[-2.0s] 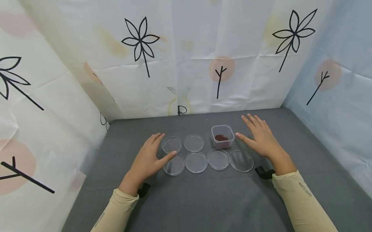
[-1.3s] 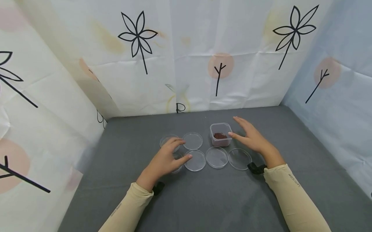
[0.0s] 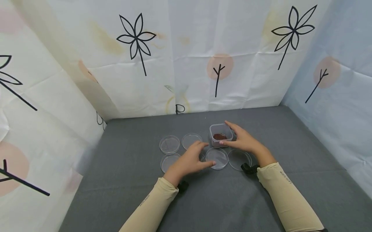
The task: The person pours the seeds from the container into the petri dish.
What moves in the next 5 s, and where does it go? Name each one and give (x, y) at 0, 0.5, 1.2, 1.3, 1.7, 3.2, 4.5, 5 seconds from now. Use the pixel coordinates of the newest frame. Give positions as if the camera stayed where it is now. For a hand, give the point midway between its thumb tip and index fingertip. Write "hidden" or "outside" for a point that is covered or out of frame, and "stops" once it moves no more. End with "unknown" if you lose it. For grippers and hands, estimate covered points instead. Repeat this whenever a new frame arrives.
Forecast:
clear square seed container: (221, 135) (221, 135) (223, 134) (224, 133) (227, 133) (227, 142) (223, 143) (222, 143)
right hand: (223, 132) (224, 132) (225, 132) (226, 132) (228, 132) (229, 143) (224, 147) (223, 147)

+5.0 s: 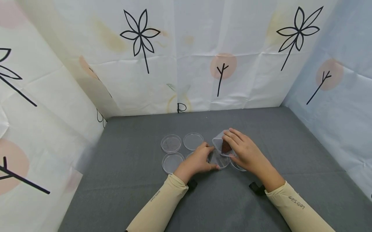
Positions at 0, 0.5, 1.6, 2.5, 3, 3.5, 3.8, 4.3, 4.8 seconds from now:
clear square seed container: (225, 143) (225, 143) (223, 143) (223, 143) (223, 143) (225, 141) (228, 138) (231, 131) (228, 132)
right hand: (226, 147) (226, 147) (225, 146) (225, 147) (225, 147) (227, 145) (231, 138) (232, 131) (230, 132)

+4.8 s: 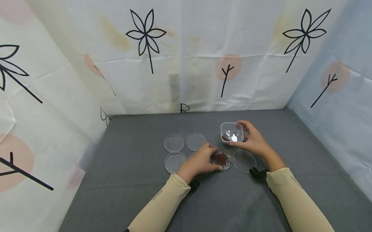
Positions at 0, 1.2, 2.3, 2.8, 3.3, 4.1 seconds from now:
right hand: (234, 133) (235, 133) (244, 151) (245, 161) (245, 163) (247, 165)

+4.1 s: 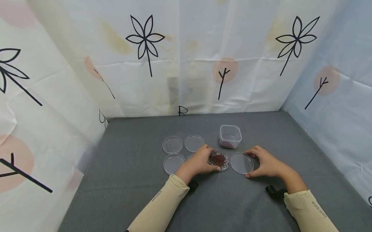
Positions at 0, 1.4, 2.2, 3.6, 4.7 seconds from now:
clear petri dish lid: (242, 163) (249, 154) (233, 160) (220, 159) (219, 161)
right hand: (244, 165) (248, 154) (230, 162) (220, 164) (219, 165)

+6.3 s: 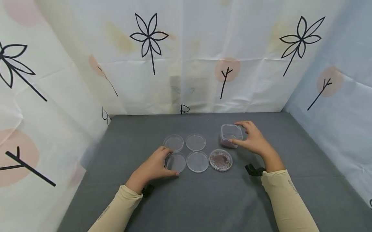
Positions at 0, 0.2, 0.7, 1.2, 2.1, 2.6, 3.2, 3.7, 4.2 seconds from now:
clear square seed container: (231, 135) (231, 135) (231, 138) (229, 136) (194, 145) (187, 149) (185, 150) stops
right hand: (233, 132) (235, 133) (235, 136) (232, 135) (193, 145) (185, 151) (181, 154) stops

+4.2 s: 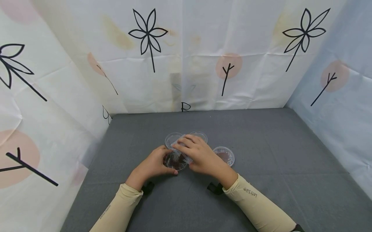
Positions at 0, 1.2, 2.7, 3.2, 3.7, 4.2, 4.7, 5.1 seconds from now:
clear square seed container: (184, 150) (187, 148) (232, 131) stops
clear petri dish lid: (199, 160) (199, 160) (199, 160) (199, 160) (199, 160) (199, 159) (199, 157) (200, 147)
right hand: (180, 154) (183, 150) (234, 129) (221, 128) (197, 157) (202, 162) (202, 159) (201, 146)

